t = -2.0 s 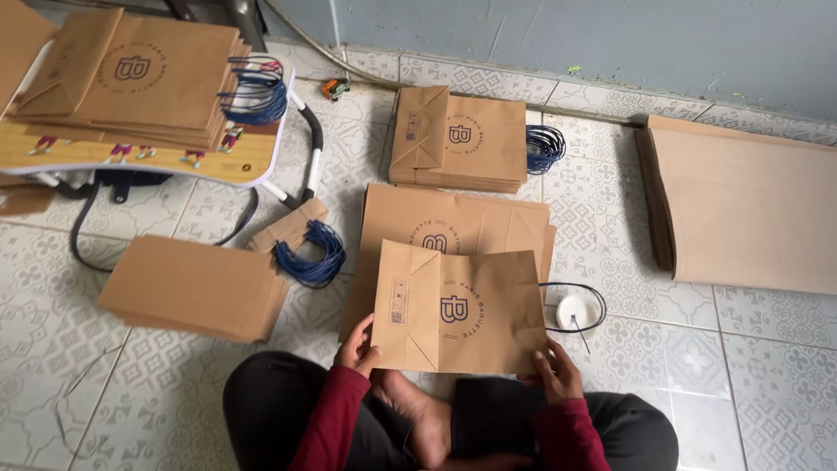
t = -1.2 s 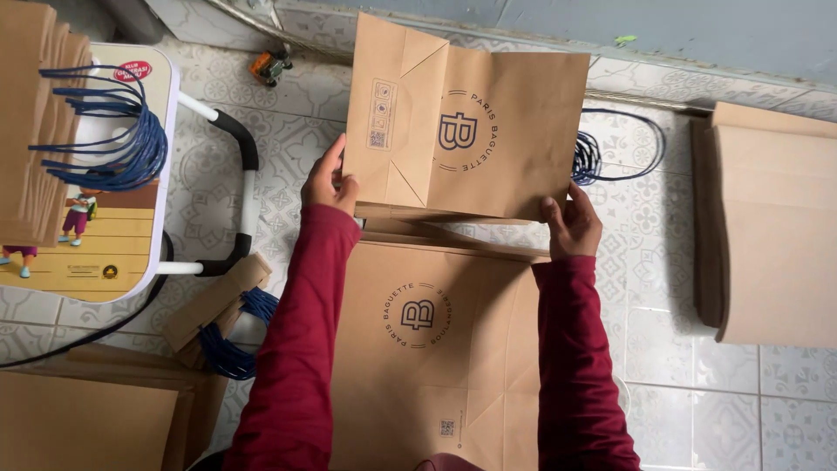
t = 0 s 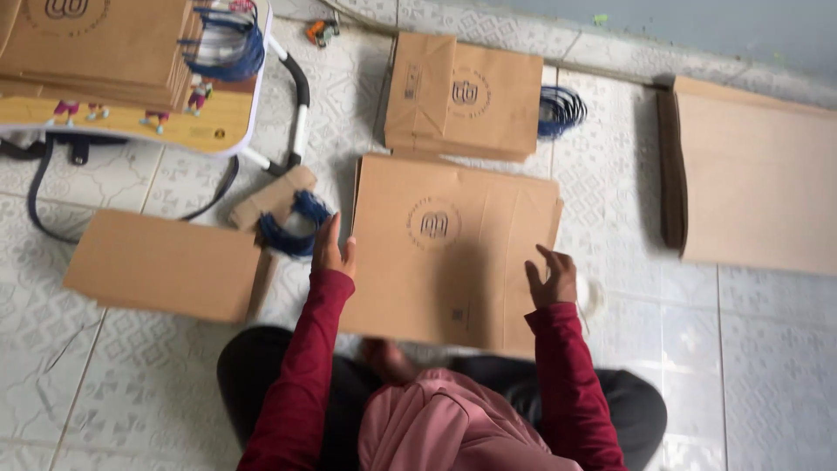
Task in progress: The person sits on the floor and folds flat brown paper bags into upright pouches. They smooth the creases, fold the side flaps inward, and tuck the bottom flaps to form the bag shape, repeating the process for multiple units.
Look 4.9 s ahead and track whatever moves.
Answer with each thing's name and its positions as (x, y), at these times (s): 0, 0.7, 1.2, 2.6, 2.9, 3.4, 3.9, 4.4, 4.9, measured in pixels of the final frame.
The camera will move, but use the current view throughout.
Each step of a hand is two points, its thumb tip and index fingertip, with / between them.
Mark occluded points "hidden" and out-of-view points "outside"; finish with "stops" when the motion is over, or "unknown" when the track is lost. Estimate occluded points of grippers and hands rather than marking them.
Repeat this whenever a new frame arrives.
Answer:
flat brown paper bag without handles: (452, 249) (452, 249) (458, 248) (491, 150) (467, 229) (461, 237) (456, 251) stops
left hand: (352, 239)/(337, 213) (374, 289)/(355, 272) (376, 290)/(356, 263) (346, 186)/(338, 195) (351, 238)/(345, 237) (356, 266)/(348, 270) (391, 293)/(387, 262) (406, 309)/(396, 276) (405, 311)/(395, 277)
right hand: (527, 263)/(538, 246) (516, 306)/(550, 298) (530, 300)/(559, 284) (609, 219)/(616, 228) (553, 270)/(558, 283) (465, 298)/(460, 274) (437, 312)/(438, 284) (433, 316)/(433, 287) (430, 313)/(434, 285)

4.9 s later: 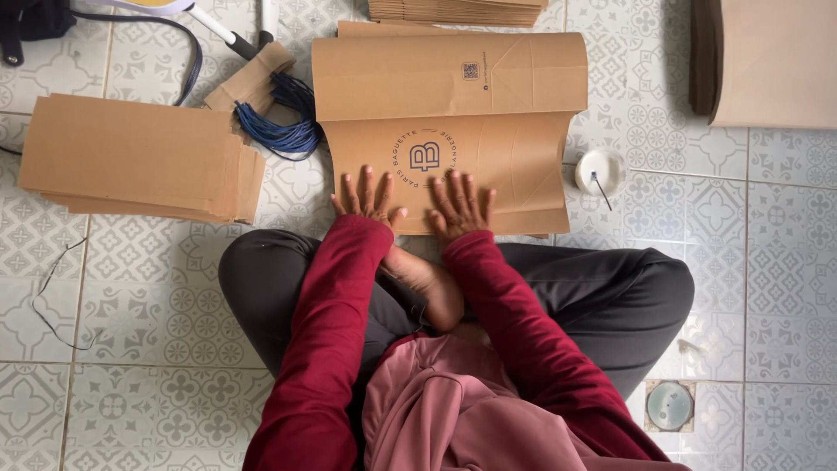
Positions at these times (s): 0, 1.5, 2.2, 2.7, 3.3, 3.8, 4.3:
flat brown paper bag without handles: (449, 137) (448, 136) (452, 134) (452, 151) (448, 164) stops
left hand: (403, 210)/(388, 175) (364, 212)/(329, 176) (349, 196)/(338, 192) (360, 200)/(334, 170) (438, 226)/(432, 186) (446, 225)/(432, 191) (431, 142)/(422, 124)
right hand: (430, 211)/(432, 179) (364, 214)/(368, 178) (505, 208)/(508, 177) (438, 227)/(437, 216) (416, 161)/(418, 120) (406, 113)/(425, 72) (416, 106)/(431, 69)

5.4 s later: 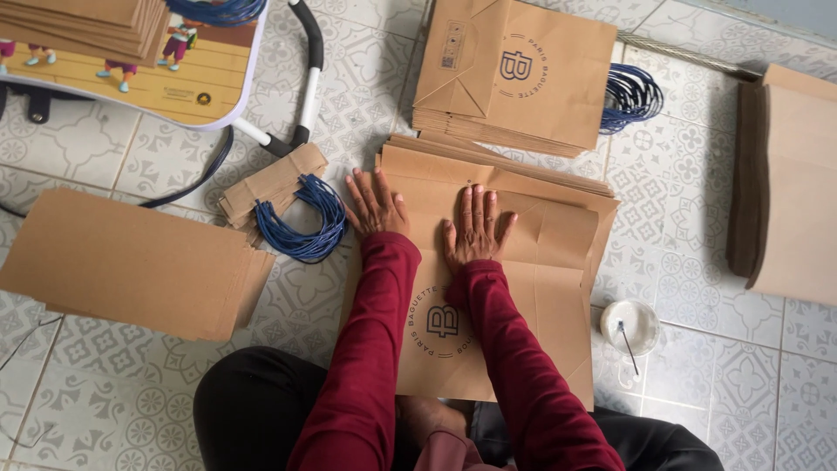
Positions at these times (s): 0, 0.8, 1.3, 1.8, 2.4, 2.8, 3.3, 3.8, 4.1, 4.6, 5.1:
flat brown paper bag without handles: (473, 288) (461, 290) (461, 291) (460, 293) (466, 284) (458, 299) (521, 377) (474, 373) (467, 379) (458, 374) (479, 341)
left hand: (399, 197)/(380, 168) (457, 214)/(443, 180) (454, 215)/(441, 181) (455, 215)/(443, 182) (452, 287)/(444, 250) (441, 354)/(434, 314) (435, 355)/(388, 316) (383, 387)/(377, 360) (376, 430)/(393, 369) (363, 349)/(396, 320) (376, 347)/(377, 313)
right hand: (446, 223)/(467, 190) (465, 216)/(473, 185) (529, 223)/(537, 197) (521, 225)/(548, 198) (452, 212)/(464, 180) (468, 200)/(464, 196) (680, 391)/(660, 375) (601, 391)/(606, 392) (572, 402)/(562, 400) (523, 438)/(531, 409) (577, 370)/(581, 354)

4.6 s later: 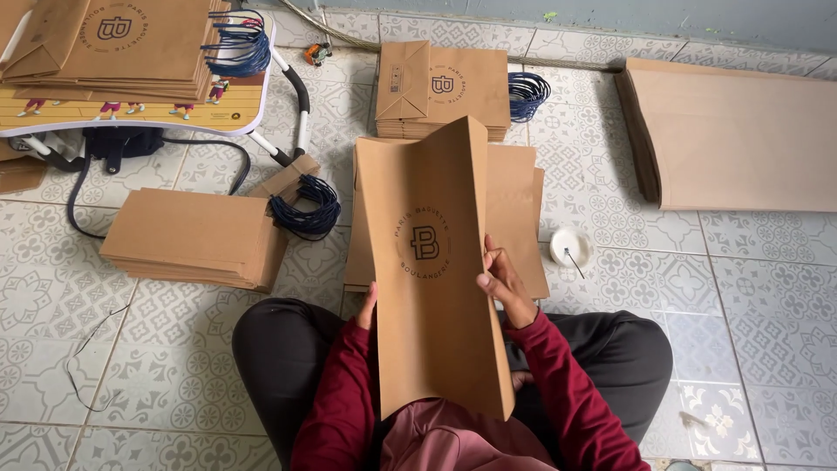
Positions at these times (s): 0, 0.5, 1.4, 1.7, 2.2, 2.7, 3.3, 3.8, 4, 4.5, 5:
flat brown paper bag without handles: (434, 266) (442, 233) (424, 238) (430, 246) (413, 243) (447, 211) (453, 210) (461, 208) stops
left hand: (365, 268)/(388, 254) (373, 260)/(372, 243) (387, 243)/(376, 239) (396, 261)/(387, 248) (379, 250)/(370, 243) (411, 251)/(401, 242) (412, 239)/(400, 241) (370, 245)/(343, 234) (369, 241)/(357, 236) stops
right hand: (479, 277)/(487, 270) (505, 224)/(507, 217) (481, 230)/(474, 208) (467, 215)/(478, 142) (471, 240)/(465, 176) (496, 215)/(503, 188) (456, 266)/(437, 253) (464, 259)/(450, 249) (459, 257)/(447, 248) (463, 257)/(447, 251) (465, 261)/(447, 253)

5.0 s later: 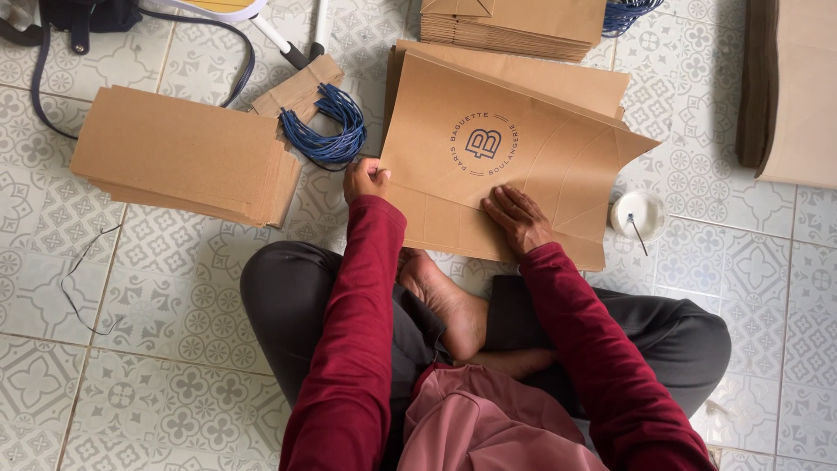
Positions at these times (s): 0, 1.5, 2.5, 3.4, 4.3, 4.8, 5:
left hand: (387, 170)/(379, 165) (436, 192)/(433, 162) (443, 197)/(432, 164) (444, 200)/(433, 167) (452, 203)/(454, 181) (442, 203)/(452, 181) (439, 202)/(453, 181)
right hand: (503, 214)/(483, 201) (501, 213)/(484, 203) (501, 215)/(484, 205) (500, 215)/(485, 206) (499, 216)/(484, 206) (502, 215)/(495, 202) (532, 221)/(525, 213)

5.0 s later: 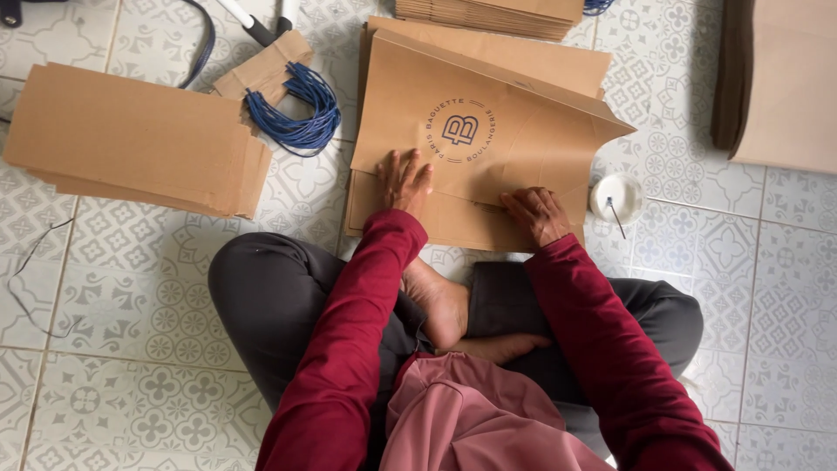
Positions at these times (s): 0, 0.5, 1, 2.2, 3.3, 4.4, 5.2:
left hand: (417, 187)/(431, 165) (427, 188)/(429, 166) (429, 187)/(431, 167) (426, 191)/(430, 168) (419, 193)/(429, 171) (415, 193)/(415, 160) (440, 210)/(425, 189)
right hand: (511, 205)/(504, 197) (517, 206)/(505, 201) (519, 211)/(516, 203) (448, 186)/(445, 156) (445, 191)/(445, 192) (411, 165)/(403, 155) (410, 166)/(387, 147)

